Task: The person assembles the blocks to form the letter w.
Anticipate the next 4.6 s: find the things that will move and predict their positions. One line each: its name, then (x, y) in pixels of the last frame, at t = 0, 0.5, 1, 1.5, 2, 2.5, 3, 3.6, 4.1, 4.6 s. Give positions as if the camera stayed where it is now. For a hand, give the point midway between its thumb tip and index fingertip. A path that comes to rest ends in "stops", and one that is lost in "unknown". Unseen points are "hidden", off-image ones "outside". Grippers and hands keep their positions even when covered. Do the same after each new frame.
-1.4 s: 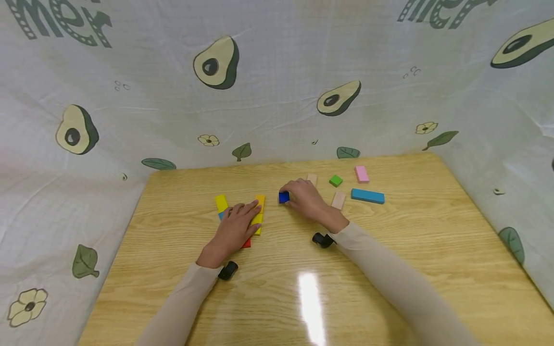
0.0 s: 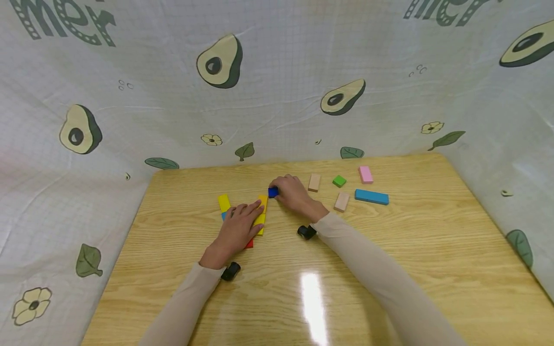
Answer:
plain wooden block: (342, 201) (342, 201) (342, 201) (342, 201) (342, 202) (341, 201) (331, 202) (305, 203) (291, 204) (288, 203)
right hand: (273, 193) (278, 191) (305, 195) (330, 198) (341, 202) (343, 203) (332, 203) (304, 205) (290, 205) (287, 205)

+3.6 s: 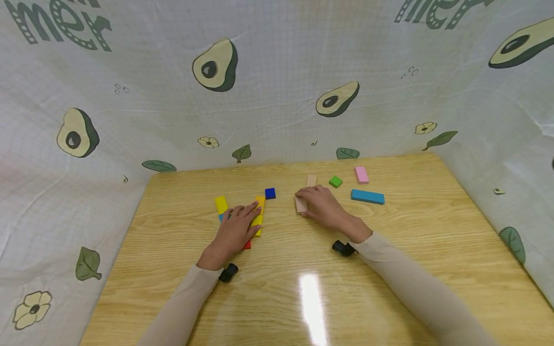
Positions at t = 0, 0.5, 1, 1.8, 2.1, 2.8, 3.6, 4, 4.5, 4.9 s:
plain wooden block: (301, 204) (288, 205) (285, 204) stops
plain wooden block: (312, 182) (312, 182) (312, 182) (312, 182) (312, 182) (312, 182) (311, 183) (309, 185) (305, 196) (301, 206)
right hand: (301, 205) (287, 206) (283, 206) (282, 205) (291, 200) (315, 186) (312, 185) (311, 186) (306, 197) (303, 207)

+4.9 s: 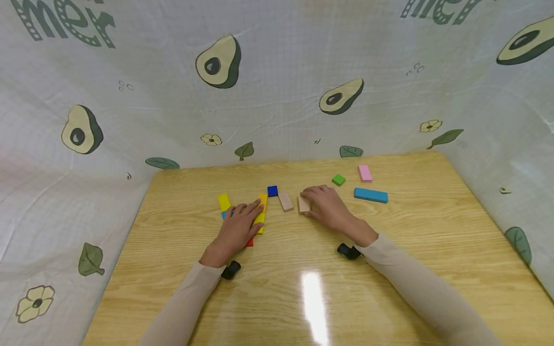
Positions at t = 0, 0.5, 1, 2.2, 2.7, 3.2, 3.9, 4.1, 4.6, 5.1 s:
plain wooden block: (304, 204) (301, 214) (296, 218) stops
right hand: (305, 205) (301, 216) (298, 222) (293, 226) (293, 226) (303, 224) (338, 200) (341, 193) (343, 183) (339, 181)

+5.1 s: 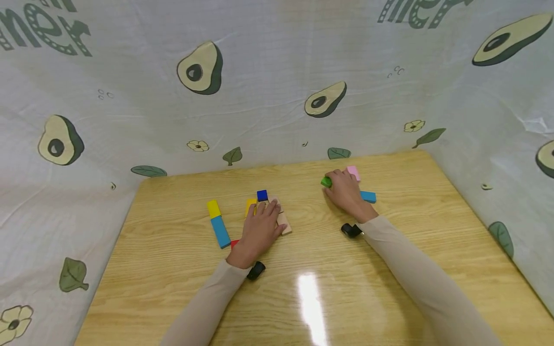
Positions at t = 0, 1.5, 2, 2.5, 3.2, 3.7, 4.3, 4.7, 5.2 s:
small green square block: (326, 182) (310, 196) (306, 207) (303, 216) (301, 224) (299, 231) stops
right hand: (327, 182) (311, 197) (307, 209) (303, 218) (300, 228) (299, 235) (298, 238) (298, 239) (298, 233)

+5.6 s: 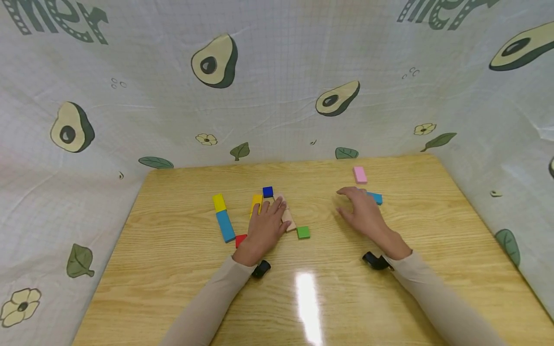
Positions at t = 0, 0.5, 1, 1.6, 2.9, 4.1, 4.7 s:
long light blue block: (373, 198) (365, 197) (365, 197) (356, 209) (328, 214) (315, 214) (315, 215)
right hand: (340, 201) (371, 194) (370, 197) (358, 207) (330, 214) (316, 217) (328, 203)

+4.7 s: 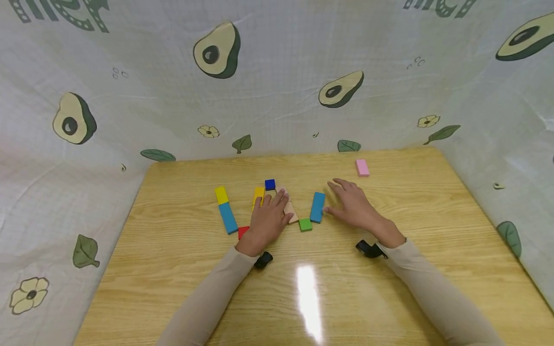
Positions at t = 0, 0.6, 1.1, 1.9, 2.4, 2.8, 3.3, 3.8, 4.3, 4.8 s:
pink block: (363, 167) (363, 167) (363, 168) (361, 170) (355, 174) (339, 180) (324, 183) stops
right hand: (330, 196) (362, 175) (365, 170) (364, 170) (358, 174) (341, 179) (326, 184) stops

